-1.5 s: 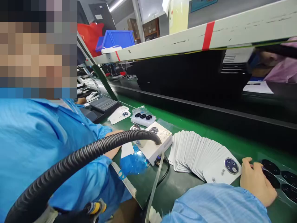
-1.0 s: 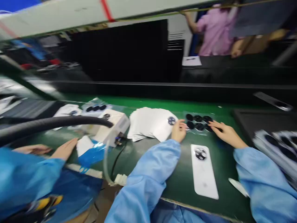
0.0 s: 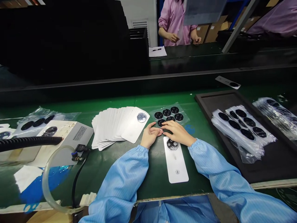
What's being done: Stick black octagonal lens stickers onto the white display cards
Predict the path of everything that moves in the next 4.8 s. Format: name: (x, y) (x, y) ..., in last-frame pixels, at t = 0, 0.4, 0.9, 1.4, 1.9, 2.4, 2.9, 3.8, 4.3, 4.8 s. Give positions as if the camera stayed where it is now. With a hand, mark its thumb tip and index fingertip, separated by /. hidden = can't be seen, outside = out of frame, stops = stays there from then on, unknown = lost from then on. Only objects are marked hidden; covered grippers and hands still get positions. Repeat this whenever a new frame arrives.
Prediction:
clear protective film: (169, 115) (169, 115) (169, 115) (167, 118) (166, 117) (167, 116) (162, 114) (171, 114) stops
left hand: (160, 130)/(157, 123) (161, 129)/(158, 123) (157, 122)/(156, 120) (153, 108)/(153, 108) (153, 107)/(153, 107) (153, 104)/(153, 104) (153, 104)/(150, 101) (159, 122)/(159, 110) (166, 121)/(165, 111) (164, 122)/(162, 111)
right hand: (164, 133)/(161, 130) (163, 132)/(161, 130) (164, 131)/(163, 131) (153, 107)/(153, 105) (151, 107)/(152, 106) (155, 108)/(155, 107) (163, 113)/(162, 109) (173, 113)/(173, 112) (173, 112)/(173, 110) (167, 110)/(166, 109)

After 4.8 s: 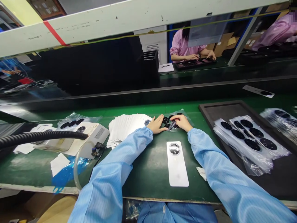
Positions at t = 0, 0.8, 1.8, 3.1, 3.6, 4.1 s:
clear protective film: (175, 123) (192, 121) outside hidden hidden hidden
left hand: (168, 129)/(167, 119) (162, 124)/(162, 116) (187, 142)/(188, 119) unknown
right hand: (171, 118)/(170, 117) (194, 118)/(195, 116) outside unknown

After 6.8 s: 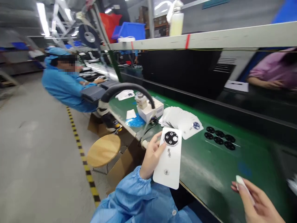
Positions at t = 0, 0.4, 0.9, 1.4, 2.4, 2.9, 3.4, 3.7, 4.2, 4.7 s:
white display card: (168, 158) (236, 153) (246, 150) (242, 150) (238, 150) (238, 154) (244, 154) (243, 154) (245, 154) (245, 160)
small white wiping cloth: (244, 188) (263, 140) (252, 132) (255, 137) (241, 139) (296, 166) (251, 140) (245, 138) (252, 141) outside
left hand: (168, 142)/(164, 132) (254, 132)/(242, 116) (258, 133)/(258, 116) (257, 129)/(246, 114) (255, 128)/(241, 112) (253, 125)/(236, 113) (260, 132)/(248, 116) (258, 136)/(254, 118) (260, 134)/(256, 117) (263, 132)/(252, 118)
right hand: (240, 184)/(245, 177) (286, 149)/(290, 138) (267, 139)/(270, 128) (278, 142)/(280, 130) (262, 145)/(256, 133) (291, 147)/(295, 138) (271, 143)/(274, 133) (267, 144)/(264, 132) (277, 144)/(277, 134) outside

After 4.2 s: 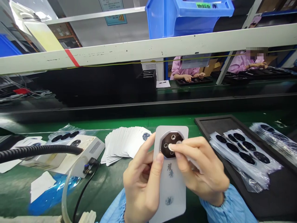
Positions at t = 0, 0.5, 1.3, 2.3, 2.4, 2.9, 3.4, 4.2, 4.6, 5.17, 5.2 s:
white display card: (170, 173) (172, 180) (172, 179) (174, 182) (174, 182) (172, 171) (173, 179) stops
small white wiping cloth: (172, 148) (206, 166) (171, 151) (216, 168) (216, 168) (192, 152) (185, 180) (185, 177) stops
left hand: (164, 153)/(157, 133) (165, 152)/(158, 133) (170, 158)/(161, 137) (165, 153)/(158, 135) (165, 153)/(158, 136) (165, 156)/(159, 142) (164, 155)/(163, 145) (162, 137)/(158, 135) (163, 139)/(159, 136) (166, 141)/(163, 137) (166, 141)/(163, 137)
right hand: (180, 153)/(173, 148) (193, 159)/(187, 156) (178, 161)/(170, 153) (201, 157)/(196, 154) (201, 157)/(197, 154) (186, 151)/(184, 151) (179, 170)/(176, 162) (172, 146)/(171, 136) (172, 145)/(171, 136) unknown

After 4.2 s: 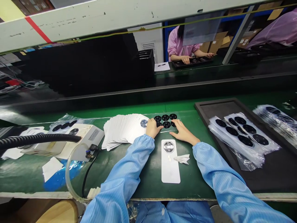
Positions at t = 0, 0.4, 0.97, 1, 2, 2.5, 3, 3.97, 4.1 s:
black octagonal lens sticker: (159, 125) (160, 124) hidden hidden (140, 130) (165, 140) (168, 138) stops
left hand: (160, 123)/(157, 121) (161, 125)/(158, 122) (164, 127)/(161, 123) (164, 127)/(161, 123) (135, 131)/(146, 122) (168, 148)/(167, 135) (169, 151)/(170, 138) stops

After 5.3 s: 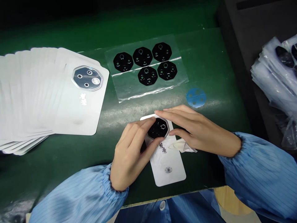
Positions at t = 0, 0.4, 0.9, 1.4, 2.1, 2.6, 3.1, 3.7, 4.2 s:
left hand: (160, 139)/(156, 120) (160, 139)/(159, 119) (160, 137)/(160, 118) (160, 137)/(159, 117) (159, 137)/(159, 116) (160, 139)/(160, 117) (160, 139)/(153, 112) (160, 142)/(154, 120) (159, 137)/(152, 121)
right hand: (176, 129)/(156, 114) (176, 128)/(155, 114) (174, 129)/(154, 115) (176, 128)/(155, 113) (172, 129)/(155, 113) (171, 130)/(155, 113) (171, 131)/(154, 118) (170, 134)/(153, 114) (172, 134)/(154, 115)

